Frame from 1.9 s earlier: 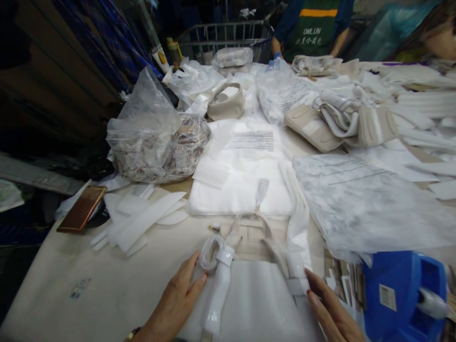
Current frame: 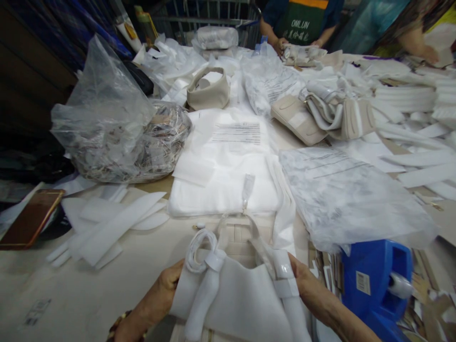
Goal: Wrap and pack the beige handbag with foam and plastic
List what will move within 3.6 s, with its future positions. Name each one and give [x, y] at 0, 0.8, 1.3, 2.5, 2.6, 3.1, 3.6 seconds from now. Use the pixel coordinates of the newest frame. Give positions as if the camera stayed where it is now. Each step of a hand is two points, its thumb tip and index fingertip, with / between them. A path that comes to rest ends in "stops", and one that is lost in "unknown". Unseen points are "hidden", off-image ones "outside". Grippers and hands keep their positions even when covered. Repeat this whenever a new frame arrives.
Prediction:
beige handbag with foam-wrapped straps: [235, 287] [236, 281] [236, 279] [237, 282] [236, 282] [240, 279] [242, 281]
white foam wrapping sheet: [237, 302] [238, 300] [238, 298] [239, 288] [237, 287] [242, 278] [242, 275]
left hand: [196, 290]/[201, 283] [195, 293]/[205, 272] [194, 286]/[198, 268] [185, 278]/[200, 277] [187, 275]/[201, 274] [205, 270]/[206, 257] [192, 275]/[199, 252]
right hand: [273, 282]/[263, 253] [271, 288]/[259, 263] [273, 267]/[270, 254] unknown

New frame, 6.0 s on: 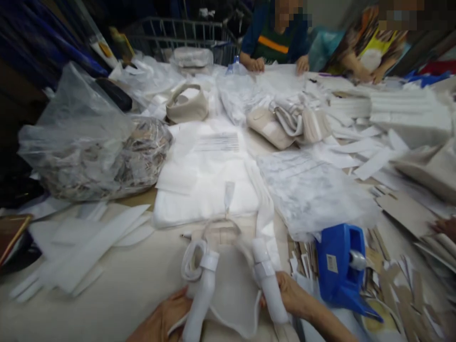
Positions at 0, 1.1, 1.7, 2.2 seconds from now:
beige handbag with foam-wrapped straps: [229, 290] [230, 302] [231, 299] [230, 296]
white foam wrapping sheet: [232, 290] [232, 301] [233, 300] [231, 281]
left hand: [193, 333]/[203, 330] outside outside/[198, 341] [187, 337]/[190, 312]
right hand: [254, 307]/[259, 315] [276, 317]/[273, 333] [286, 331]/[274, 333] [265, 328]/[264, 314]

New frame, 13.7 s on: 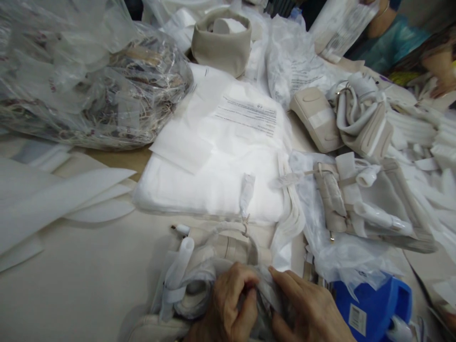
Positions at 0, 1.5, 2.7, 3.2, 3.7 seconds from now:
beige handbag with foam-wrapped straps: [217, 299] [229, 291] [225, 303] [214, 308] outside
white foam wrapping sheet: [212, 285] [223, 277] [223, 293] [216, 292] [209, 323]
left hand: [250, 290]/[259, 290] [278, 300]/[267, 294] [277, 297]/[272, 298] [294, 316]/[269, 308] [242, 317]/[250, 305]
right hand: [282, 312]/[264, 281] [267, 278]/[275, 293] [262, 276]/[252, 268] unknown

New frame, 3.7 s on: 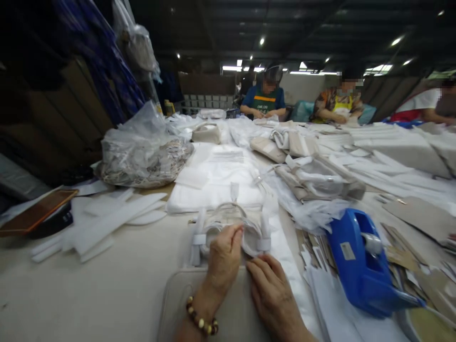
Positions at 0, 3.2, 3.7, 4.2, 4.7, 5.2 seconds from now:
beige handbag with foam-wrapped straps: [224, 271] hidden [216, 246] [216, 250] stops
white foam wrapping sheet: [221, 247] hidden [210, 251] [210, 256] stops
right hand: [259, 279]/[246, 265] [312, 337]/[293, 309] [278, 231]/[279, 229] unknown

